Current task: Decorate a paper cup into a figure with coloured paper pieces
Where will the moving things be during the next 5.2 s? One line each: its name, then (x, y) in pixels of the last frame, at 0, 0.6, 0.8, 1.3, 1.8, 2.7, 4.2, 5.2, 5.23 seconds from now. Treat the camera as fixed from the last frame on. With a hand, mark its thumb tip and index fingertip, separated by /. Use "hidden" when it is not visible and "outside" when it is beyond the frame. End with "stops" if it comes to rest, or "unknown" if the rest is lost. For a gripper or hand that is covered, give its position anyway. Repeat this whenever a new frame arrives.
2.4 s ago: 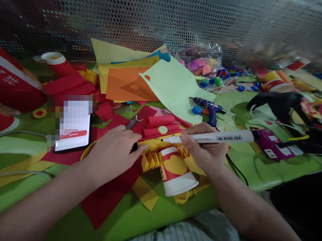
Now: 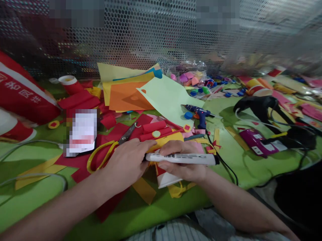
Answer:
white marker with black cap: (182, 159) (184, 158) (178, 157) (137, 117) (133, 121) hidden hidden hidden hidden
red felt-tip pen: (173, 125) (173, 125) (173, 125) (173, 125) (166, 121) (183, 163) (173, 143) stops
left hand: (144, 155)/(155, 144) (149, 165)/(159, 151) (145, 160)/(155, 146) (133, 125)/(126, 123) (129, 128)/(123, 129) (140, 146)/(142, 147) (141, 150)/(138, 147) stops
right hand: (161, 167)/(162, 159) (167, 176)/(170, 167) (159, 171)/(164, 163) (204, 116)/(198, 111) (171, 126)/(170, 123) (174, 153)/(152, 162) (162, 146)/(165, 145) stops

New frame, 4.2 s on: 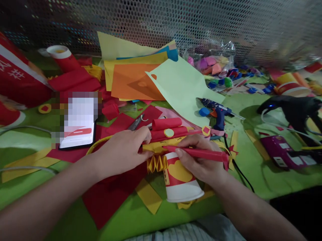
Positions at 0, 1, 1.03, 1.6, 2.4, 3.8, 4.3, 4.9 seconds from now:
red felt-tip pen: (196, 153) (197, 155) (197, 155) (198, 156) (198, 155) (225, 152) (222, 151) (220, 151)
right hand: (176, 150)/(180, 150) (175, 149)/(180, 153) (175, 150)/(180, 153) (177, 150)/(181, 155) (177, 149)/(181, 153) (200, 147)/(204, 147) (197, 146)/(200, 147) (198, 145)/(200, 147)

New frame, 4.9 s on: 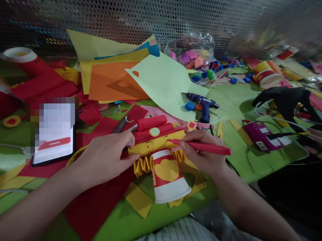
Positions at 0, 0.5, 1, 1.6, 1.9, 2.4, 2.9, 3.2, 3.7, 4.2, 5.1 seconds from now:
red felt-tip pen: (201, 147) (202, 147) (201, 148) (202, 148) (202, 149) (201, 149) (213, 146) (222, 176) (185, 187) hidden (179, 153)
left hand: (135, 154)/(126, 150) (135, 153)/(127, 150) (135, 154)/(128, 150) (135, 154)/(127, 150) (135, 154)/(127, 150) (136, 154)/(127, 150) (136, 154)/(129, 151) (133, 155)/(130, 157) (135, 172)/(128, 180) (132, 158)/(119, 163) (133, 150)/(127, 151)
right hand: (182, 143)/(184, 145) (182, 143)/(184, 145) (182, 144)/(185, 147) (182, 143)/(185, 147) (182, 143)/(185, 148) (181, 145)/(184, 148) (190, 142)/(193, 142) (181, 171)/(185, 166) (149, 185)/(153, 184) (196, 160)/(197, 159) (160, 153)/(165, 153)

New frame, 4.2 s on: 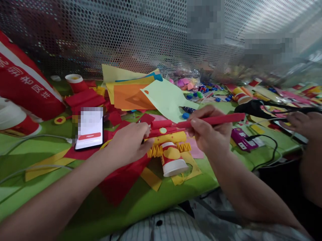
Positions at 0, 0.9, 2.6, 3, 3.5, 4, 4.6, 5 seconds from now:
red felt-tip pen: (210, 121) (181, 138) hidden (204, 130) (195, 135) stops
right hand: (189, 122)/(190, 125) (168, 139)/(172, 139) unknown

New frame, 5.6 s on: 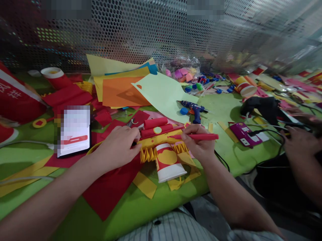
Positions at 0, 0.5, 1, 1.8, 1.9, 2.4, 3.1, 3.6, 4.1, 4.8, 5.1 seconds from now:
red felt-tip pen: (195, 137) (190, 148) (179, 155) (191, 139) (187, 139) (185, 140) (184, 140) (185, 140) (187, 139) (185, 140) (184, 140)
left hand: (138, 143)/(134, 145) (143, 147)/(140, 151) (147, 156)/(142, 161) (141, 143)/(136, 142) stops
right hand: (182, 134)/(184, 136) (169, 150)/(173, 147) (161, 158)/(165, 155) (177, 138)/(179, 141) (174, 138)/(177, 140) (171, 140)/(174, 142) (170, 141)/(172, 142) (171, 140)/(172, 141) (173, 140)/(174, 141) (171, 141)/(172, 142) (170, 141)/(171, 142)

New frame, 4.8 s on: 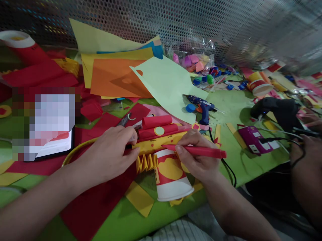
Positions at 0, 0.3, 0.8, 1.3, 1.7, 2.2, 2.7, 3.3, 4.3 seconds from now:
red felt-tip pen: (195, 151) (194, 150) (197, 149) (198, 149) (195, 150) (196, 150) (195, 150) (197, 150) (247, 162)
left hand: (135, 147)/(130, 148) (135, 147)/(130, 148) (135, 147)/(130, 148) (135, 146)/(130, 148) (134, 147)/(130, 149) (135, 147)/(129, 149) (134, 148)/(129, 148) (135, 148)/(130, 148) (139, 150)/(128, 158)
right hand: (176, 148)/(177, 151) (175, 148)/(176, 151) (178, 147)/(180, 150) (178, 147)/(181, 149) (176, 148)/(178, 150) (177, 147)/(179, 150) (176, 148)/(179, 150) (178, 147)/(180, 149) (218, 157)/(212, 157)

